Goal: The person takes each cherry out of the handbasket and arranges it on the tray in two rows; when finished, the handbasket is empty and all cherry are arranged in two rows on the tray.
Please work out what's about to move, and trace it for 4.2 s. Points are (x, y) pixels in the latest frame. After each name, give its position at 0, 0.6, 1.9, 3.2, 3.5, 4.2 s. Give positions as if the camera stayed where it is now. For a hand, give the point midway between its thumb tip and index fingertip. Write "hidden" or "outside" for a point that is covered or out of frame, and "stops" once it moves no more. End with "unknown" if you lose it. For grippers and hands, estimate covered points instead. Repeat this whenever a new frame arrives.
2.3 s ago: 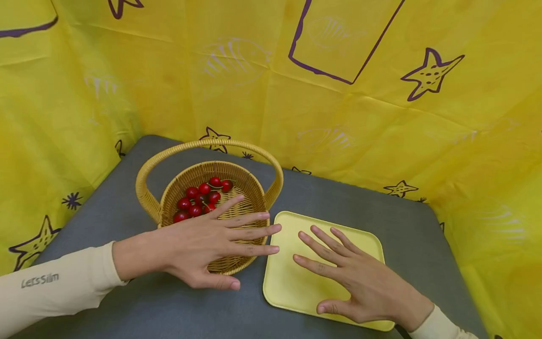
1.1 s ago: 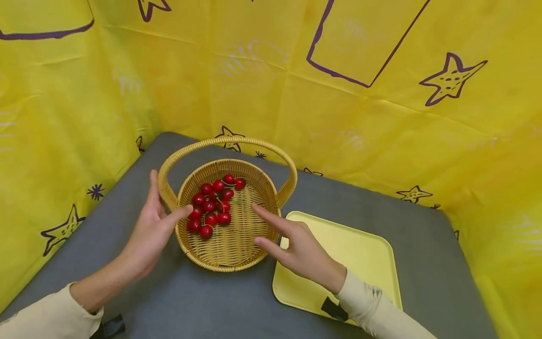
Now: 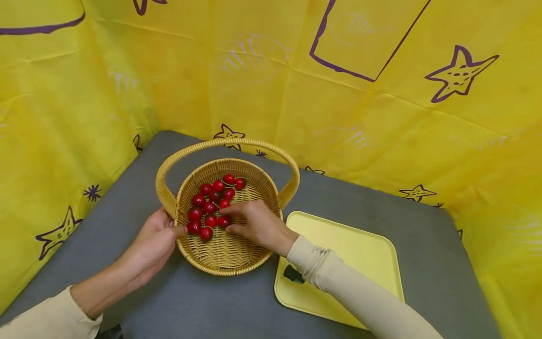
red cherry: (224, 221) (230, 218) (301, 227) hidden (301, 229) (301, 229)
right hand: (218, 222) (226, 221) (297, 232) (252, 225) (229, 210) (219, 208)

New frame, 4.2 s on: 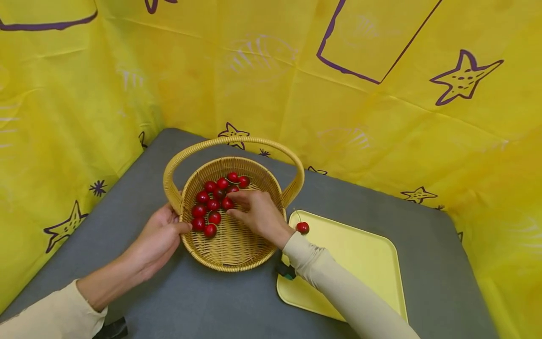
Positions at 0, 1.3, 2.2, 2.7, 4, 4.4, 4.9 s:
red cherry: (227, 202) (272, 213) (322, 231) (319, 233) stops
right hand: (223, 205) (270, 217) (321, 235) (317, 236) (319, 223) (273, 220) (224, 215)

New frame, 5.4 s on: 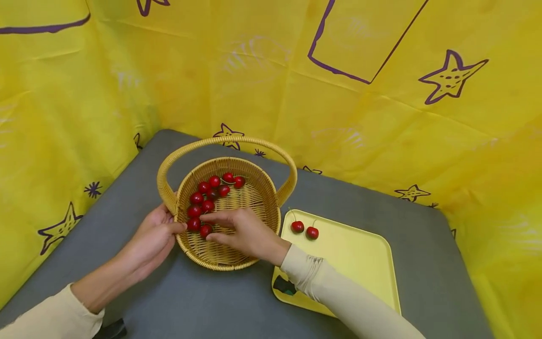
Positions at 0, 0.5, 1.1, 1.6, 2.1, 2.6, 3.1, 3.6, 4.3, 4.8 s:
red cherry: (206, 231) (205, 232) (204, 233) (209, 232) (236, 228) (309, 231) (330, 235) (326, 236) stops
right hand: (199, 231) (197, 234) (195, 234) (200, 237) (230, 232) (306, 237) (329, 239) (324, 240) stops

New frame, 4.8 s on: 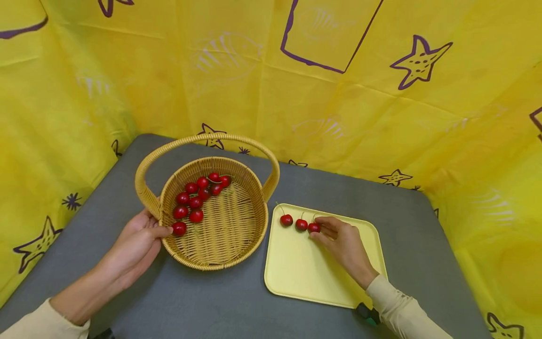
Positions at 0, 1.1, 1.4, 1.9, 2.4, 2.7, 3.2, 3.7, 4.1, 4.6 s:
red cherry: (196, 216) (196, 216) (196, 216) (196, 216) (194, 223) (193, 226) (233, 217) (325, 213) (328, 220) (327, 221)
right hand: (310, 231) (216, 208) (194, 214) (189, 218) (188, 224) (187, 226) (231, 219) (326, 216) (328, 224) (326, 223)

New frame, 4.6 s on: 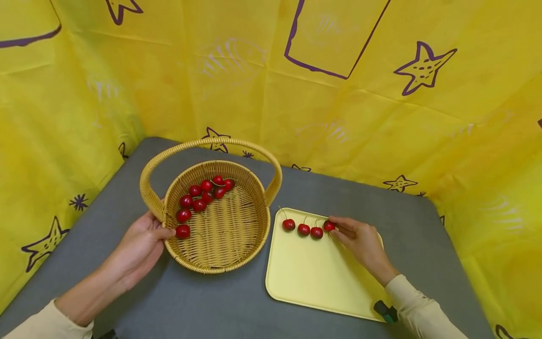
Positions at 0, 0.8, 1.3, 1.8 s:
right hand: (329, 228) (336, 221) (290, 203) (218, 198)

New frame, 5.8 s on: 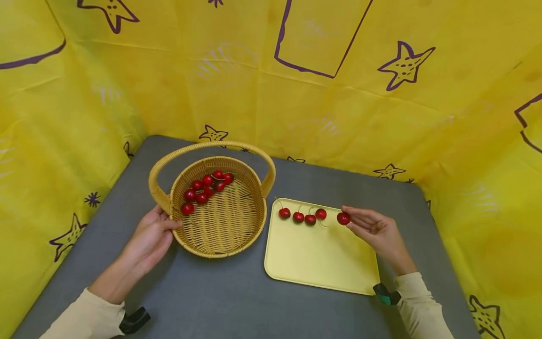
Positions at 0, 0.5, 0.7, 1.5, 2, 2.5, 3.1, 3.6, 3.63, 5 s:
red cherry: (343, 218) (336, 223) (333, 226) stops
red cherry: (187, 209) (187, 209) (187, 209) (187, 209) (187, 209) (187, 209) (187, 209) (187, 209) (187, 209) (199, 214)
right hand: (347, 221) (337, 225) (333, 228) (338, 216) (317, 190) (261, 186) (191, 193) (187, 208) (187, 208) (194, 218)

